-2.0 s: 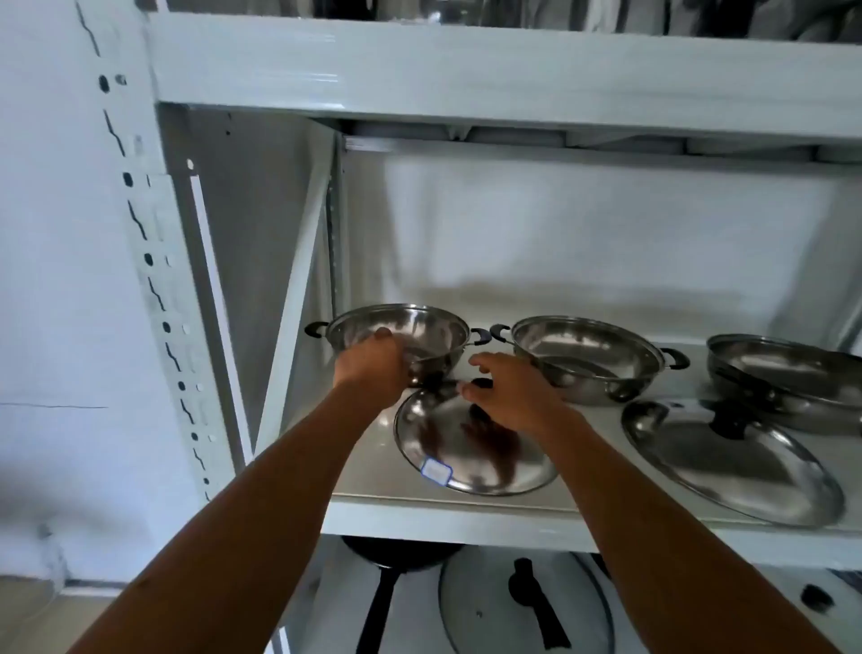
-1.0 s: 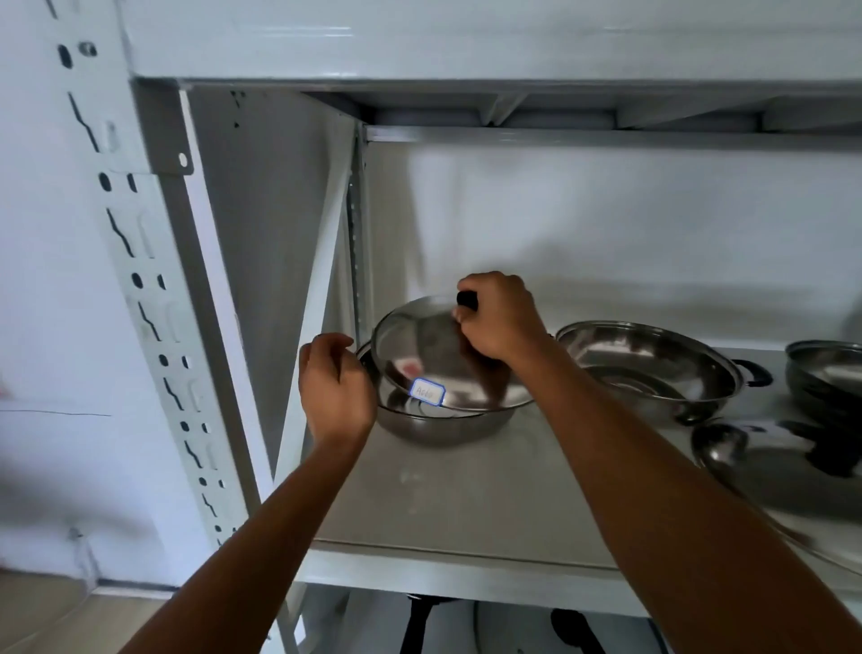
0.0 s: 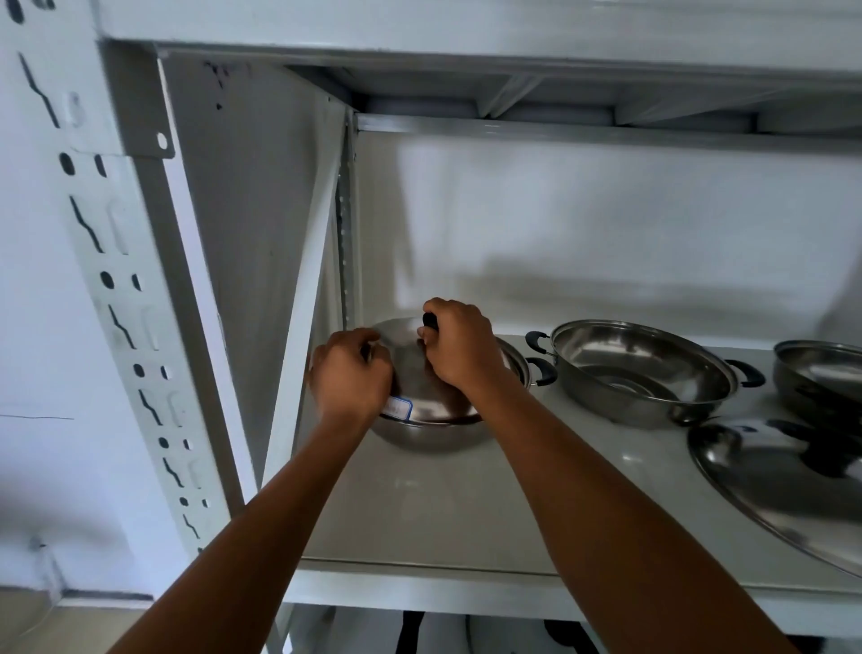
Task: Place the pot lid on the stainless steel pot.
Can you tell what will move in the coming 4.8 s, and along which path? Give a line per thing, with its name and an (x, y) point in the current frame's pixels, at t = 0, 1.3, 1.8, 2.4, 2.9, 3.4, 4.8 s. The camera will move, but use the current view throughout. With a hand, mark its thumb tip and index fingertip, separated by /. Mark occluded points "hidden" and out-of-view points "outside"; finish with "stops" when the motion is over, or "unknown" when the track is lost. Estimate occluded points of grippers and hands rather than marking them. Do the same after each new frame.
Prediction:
steel lid with blue-edged sticker: (434, 371) (414, 369) (395, 354) stops
two-handled stainless steel pot: (434, 402) (400, 391) stops
steel lid with black knob: (795, 485) (795, 485) (790, 502) (847, 420) (653, 374) (652, 380) (676, 380)
two-handled stainless steel pot: (642, 372) (642, 372) (653, 371) (668, 388) (672, 408) (664, 413) (679, 411)
two-handled stainless steel pot: (824, 384) (824, 384) (824, 384) (824, 384) (824, 384) (824, 384) (740, 385)
left hand: (376, 345)/(380, 332) (456, 330)/(445, 326) (700, 410)/(687, 397) (728, 433)/(717, 434) (632, 353)/(620, 348) (632, 364)/(627, 362) outside
right hand: (428, 326)/(431, 324) (715, 369)/(700, 369) (815, 449)/(830, 454) outside (687, 333)/(680, 323) (674, 342)/(667, 335) outside

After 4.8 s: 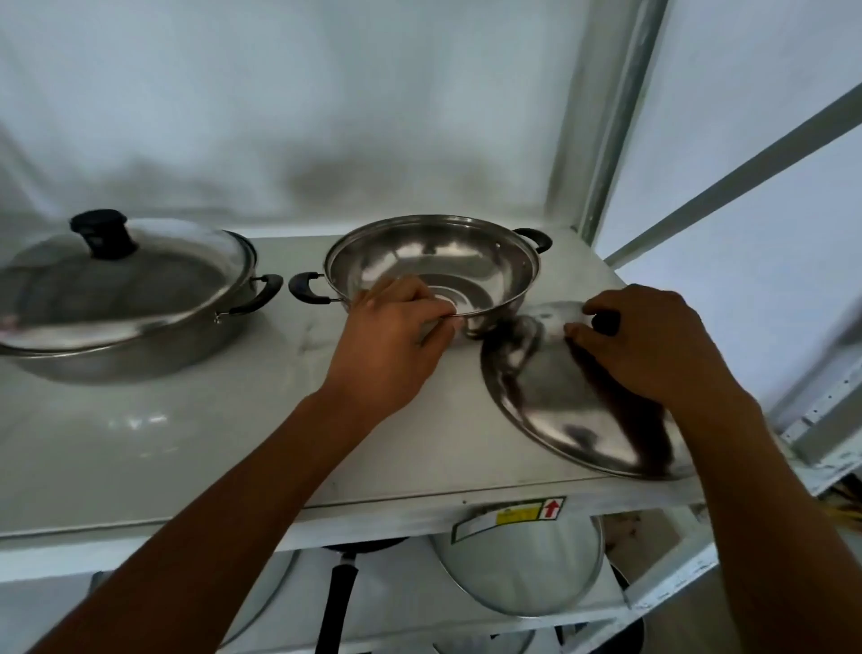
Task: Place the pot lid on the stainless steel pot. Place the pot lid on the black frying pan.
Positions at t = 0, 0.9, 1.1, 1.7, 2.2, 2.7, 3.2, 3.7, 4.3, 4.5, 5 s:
steel lid with black knob: (599, 388) (442, 268) (435, 287) (439, 288) (444, 283) (449, 281) (442, 270) (442, 270) hidden hidden hidden
two-handled stainless steel pot: (432, 275) (443, 317) (441, 321) (444, 323) (446, 318) (450, 315) (449, 309) (449, 309) hidden hidden hidden
glass lid with black lever handle: (236, 593) (236, 593) (236, 593) (236, 593) (236, 593) (236, 593) (236, 593) (236, 593) (234, 552) (234, 563) (118, 579)
black frying pan with ring-tipped handle: hidden hidden hidden hidden hidden hidden hidden outside outside (11, 504) outside
left hand: (449, 318)/(449, 312) (336, 263)/(341, 260) (340, 260)/(341, 247) (341, 271)/(351, 265) (253, 312)/(280, 290) (259, 300)/(283, 285) (247, 330)/(268, 299) outside outside outside outside
right hand: (570, 323)/(581, 311) (412, 196)/(426, 189) (401, 224)/(414, 213) (404, 225)/(422, 237) (431, 229)/(432, 228) (437, 231)/(438, 230) (347, 263)/(361, 218) outside (145, 575)/(179, 560) (149, 583)/(166, 570) outside

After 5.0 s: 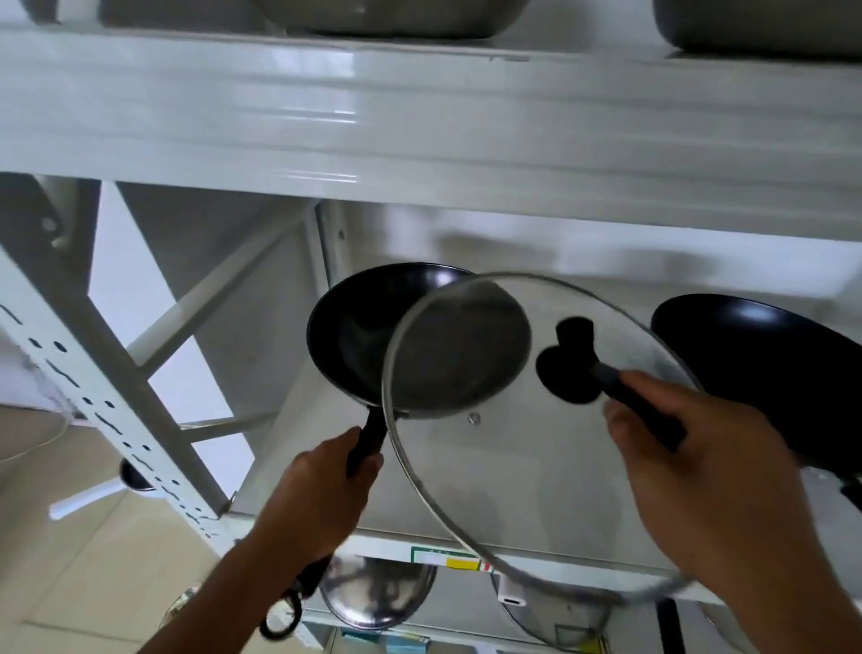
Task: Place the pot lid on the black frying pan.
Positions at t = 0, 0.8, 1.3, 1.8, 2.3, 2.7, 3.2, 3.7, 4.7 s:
glass lid with black lever handle: (552, 434) (443, 344) (438, 347) (435, 349) (434, 349) (433, 349) (426, 342) stops
black frying pan with ring-tipped handle: (418, 338) (432, 352) (435, 353) (435, 355) (435, 356) (433, 356) (422, 361) stops
left hand: (377, 450)/(373, 465) (394, 438)/(400, 452) (397, 437)/(402, 454) (399, 437)/(405, 456) (399, 436)/(407, 453) (399, 435)/(398, 445) (487, 426)/(458, 378) outside/(847, 402) outside
right hand: (604, 411)/(592, 396) (453, 303)/(462, 321) (447, 303)/(456, 322) (445, 304)/(450, 313) (447, 305)/(451, 306) (447, 310)/(454, 319) (495, 355)/(530, 307) outside outside

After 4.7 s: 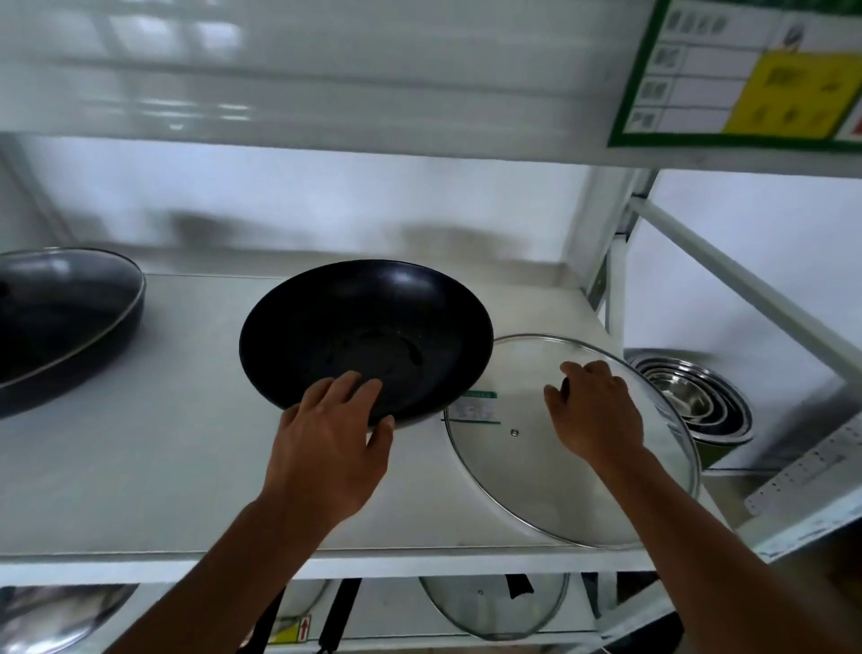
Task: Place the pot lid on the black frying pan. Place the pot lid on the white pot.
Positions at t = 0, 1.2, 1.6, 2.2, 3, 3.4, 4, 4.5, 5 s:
glass lid with dark upright knob: (571, 438) (614, 429) (453, 344) (368, 335) (365, 337) (368, 336) (376, 324) (376, 324) hidden
black frying pan with slotted handle: (366, 341) (359, 338) (356, 337) (369, 344) (373, 346) (374, 344) (392, 344) stops
left hand: (389, 418)/(375, 378) (339, 423)/(296, 367) (331, 414)/(296, 393) (330, 412)/(307, 432) (326, 404)/(295, 417) (305, 418)/(291, 419) (97, 494)/(121, 495) outside (23, 582)/(29, 579)
right hand: (552, 388)/(565, 371) (618, 357)/(626, 340) (450, 275)/(480, 251) (349, 282)/(367, 265) (342, 286)/(358, 269) (352, 293)/(356, 278) (55, 477)/(117, 417) outside (57, 615)/(72, 604)

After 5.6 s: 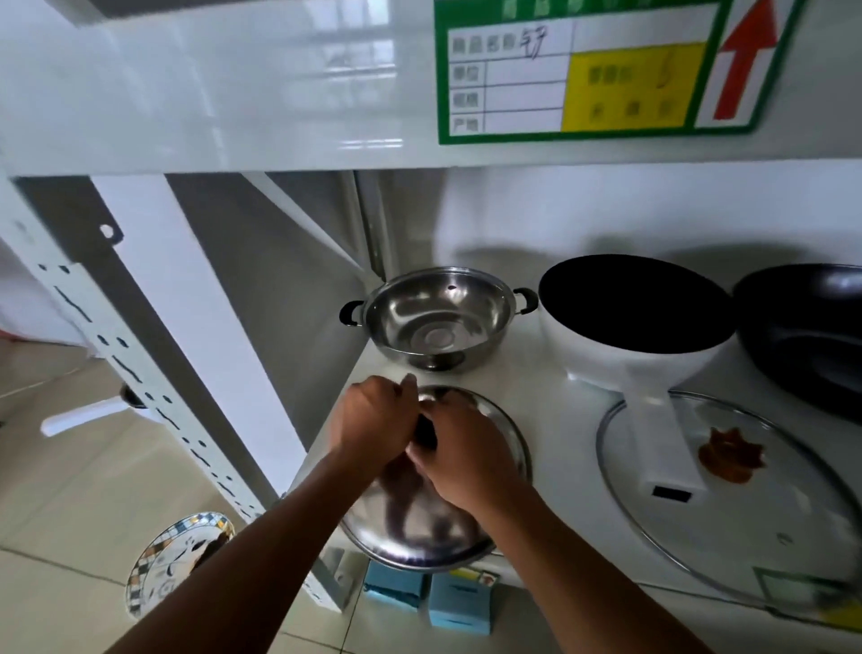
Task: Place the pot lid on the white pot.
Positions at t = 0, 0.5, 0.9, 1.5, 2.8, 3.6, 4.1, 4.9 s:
small steel lid with black knob: (434, 479) (494, 487) (457, 428) (428, 383) (402, 378) stops
small two-handled stainless steel pot: (439, 318) (433, 319) (383, 372) (426, 416) (403, 404) stops
glass lid with gold crown knob: (734, 496) (734, 496) (734, 496) (734, 496) (734, 496) (758, 517) (809, 507) (671, 341)
white pot with black interior: (633, 326) (633, 326) (633, 326) (633, 326) (633, 326) (648, 332) (655, 346) (663, 370)
left hand: (405, 374)/(396, 413) (412, 357)/(417, 360) (376, 456)/(375, 473) (315, 427)/(342, 440) (548, 349)/(539, 334) (658, 422)/(607, 375) (623, 449)/(603, 408) (649, 437)/(630, 387)
right hand: (403, 436)/(409, 414) (484, 429)/(501, 414) (473, 371)/(490, 356) (412, 341)/(424, 336) (580, 350)/(586, 321) (732, 452)/(740, 458) (825, 418)/(848, 441) (654, 296)/(667, 293)

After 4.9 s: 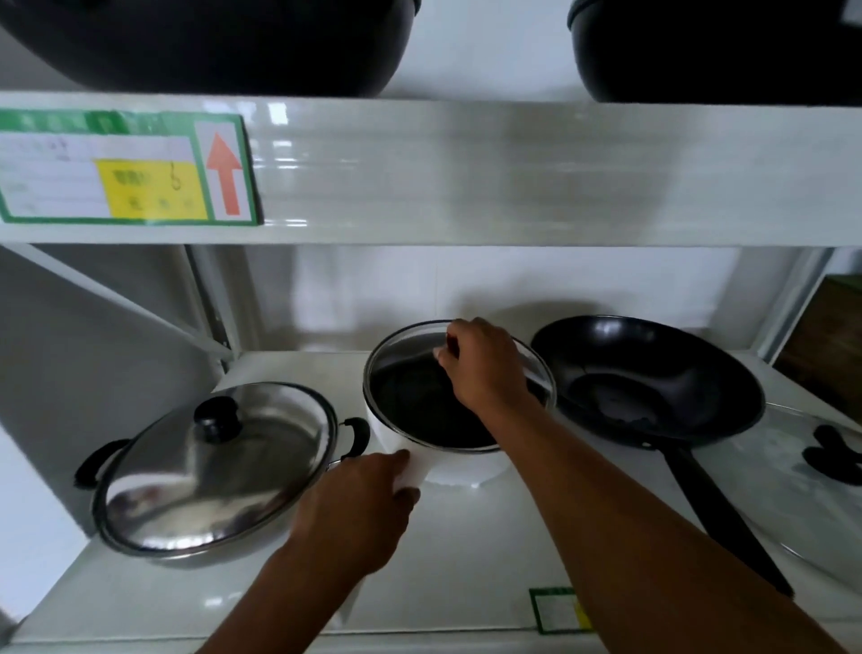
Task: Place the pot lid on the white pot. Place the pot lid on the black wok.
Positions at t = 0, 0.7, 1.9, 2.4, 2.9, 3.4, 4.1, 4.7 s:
large glass lid with black lever handle: (805, 485) (805, 485) (805, 485) (788, 506) (818, 520) outside (695, 399) (643, 404)
black wok with ring-tipped handle: (648, 380) (648, 380) (648, 380) (648, 380) (650, 382) (642, 379) (710, 416) (702, 420)
left hand: (420, 476)/(414, 430) (422, 479)/(411, 438) (701, 441)/(687, 413) (746, 495)/(703, 452) (721, 487)/(703, 451) (697, 478)/(685, 467) (808, 547)/(790, 538) (786, 516)/(770, 517)
right hand: (439, 346)/(452, 343) (434, 350)/(446, 346) (667, 383)/(676, 391) outside outside outside (837, 362)/(813, 361) (741, 366)/(735, 369)

